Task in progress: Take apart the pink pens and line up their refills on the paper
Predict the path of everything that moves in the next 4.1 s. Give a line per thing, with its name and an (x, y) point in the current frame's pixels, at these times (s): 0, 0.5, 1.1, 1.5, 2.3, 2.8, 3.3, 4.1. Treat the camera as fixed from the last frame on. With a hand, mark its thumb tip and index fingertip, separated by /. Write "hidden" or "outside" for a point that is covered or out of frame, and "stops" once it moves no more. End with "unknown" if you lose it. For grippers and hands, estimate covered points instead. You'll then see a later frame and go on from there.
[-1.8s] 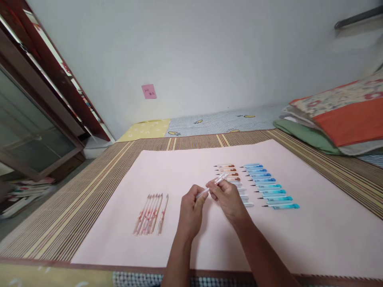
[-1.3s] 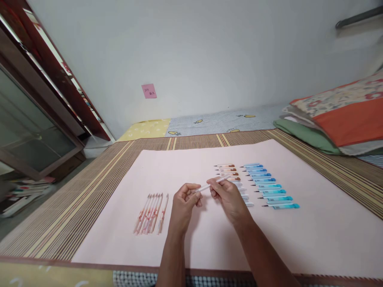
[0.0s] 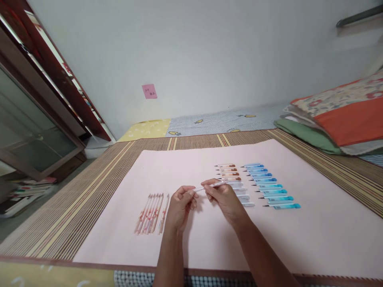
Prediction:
pink patterned pen: (209, 187) (204, 191) (209, 196) hidden hidden hidden (205, 193) (201, 164)
white pen refill: hidden hidden (198, 195) (201, 192) (200, 189) (201, 189) (206, 199) (200, 195)
left hand: (196, 190)/(195, 188) (191, 190)/(191, 190) (195, 187)/(193, 201) (193, 187)/(191, 197) (193, 188)/(189, 189) (195, 188)/(194, 187) (201, 192)/(198, 191) (196, 190)/(193, 189)
right hand: (205, 183)/(201, 185) (212, 183)/(210, 189) (216, 198)/(215, 200) (224, 187)/(222, 192) (213, 191)/(211, 197) (213, 190)/(212, 197) (207, 194)/(205, 189) (208, 167)/(205, 168)

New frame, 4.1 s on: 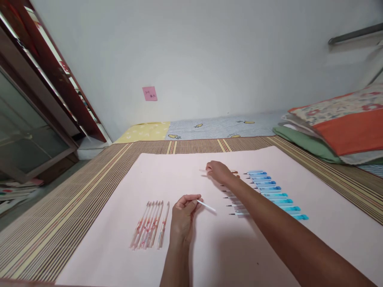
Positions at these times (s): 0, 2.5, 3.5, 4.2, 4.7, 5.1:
white pen refill: (205, 205) hidden hidden (202, 174) stops
left hand: (201, 199)/(197, 197) (190, 199)/(190, 197) (194, 198)/(192, 197) stops

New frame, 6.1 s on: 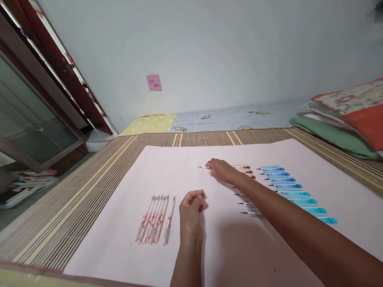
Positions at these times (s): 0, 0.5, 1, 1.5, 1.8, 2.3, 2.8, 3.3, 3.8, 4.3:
right hand: (213, 170)/(207, 168) (220, 174)/(219, 175) (217, 169)/(217, 172) (216, 168)/(215, 170) (218, 169)/(216, 167) (220, 169)/(218, 166) (213, 169)/(212, 166) stops

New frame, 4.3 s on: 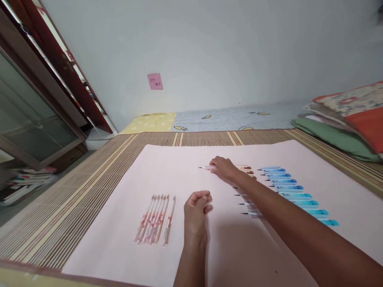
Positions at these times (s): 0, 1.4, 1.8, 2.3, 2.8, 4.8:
left hand: (209, 194)/(208, 194) (209, 193)/(207, 193) (209, 194)/(207, 193) (209, 194)/(207, 194) (208, 193)/(206, 193) outside

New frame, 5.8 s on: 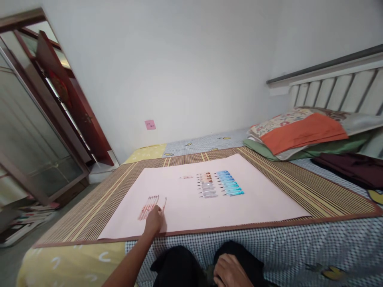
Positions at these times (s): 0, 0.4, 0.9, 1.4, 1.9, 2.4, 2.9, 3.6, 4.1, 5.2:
pink patterned pen: (163, 206) (174, 219) (190, 231) (197, 250) (204, 249) (206, 250) (206, 249) (203, 246) (198, 250) (205, 245)
left hand: (161, 214)/(162, 213) (178, 234)/(174, 230) (201, 263)/(198, 260) (186, 244)/(188, 241) (198, 261)/(197, 256) (186, 248)/(194, 261) (182, 243)/(198, 257) (191, 249)/(192, 248) (190, 254)/(189, 250) (184, 243)/(186, 259)
right hand: (221, 276)/(218, 280) (217, 275)/(216, 283) (190, 244)/(187, 246) (201, 251)/(200, 248) (202, 244)/(199, 254) (199, 249)/(197, 253) (201, 245)/(202, 256) (207, 241)/(197, 244) (203, 240)/(202, 248) (208, 246)/(204, 250)

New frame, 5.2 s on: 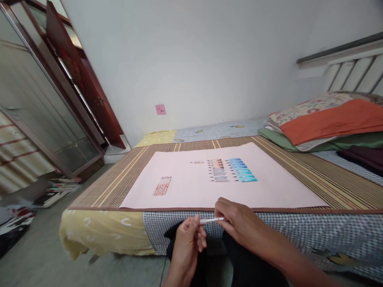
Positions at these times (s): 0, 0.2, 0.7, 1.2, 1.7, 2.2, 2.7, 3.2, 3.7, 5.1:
pink patterned pen: (220, 218) (226, 217) hidden hidden hidden hidden hidden hidden hidden (200, 165)
white pen refill: (208, 221) (209, 220) (208, 217) (206, 209) (199, 177) (197, 173) (194, 168) (190, 169) (193, 171) (196, 174)
left hand: (201, 215)/(201, 228) (201, 215)/(200, 225) (199, 216)/(199, 224) (202, 207)/(200, 214) (197, 177)/(197, 175) (196, 171)/(195, 171) (192, 168)/(191, 167) (192, 165)/(191, 166) (194, 167)/(194, 169) (193, 172)/(195, 170)
right hand: (222, 219)/(219, 222) (227, 219)/(224, 221) (232, 202)/(231, 205) (218, 207)/(220, 213) (207, 177)/(208, 181) (204, 174)/(204, 175) (201, 167)/(201, 169) (196, 168)/(195, 171) (196, 169)/(198, 171) (201, 164)/(201, 165)

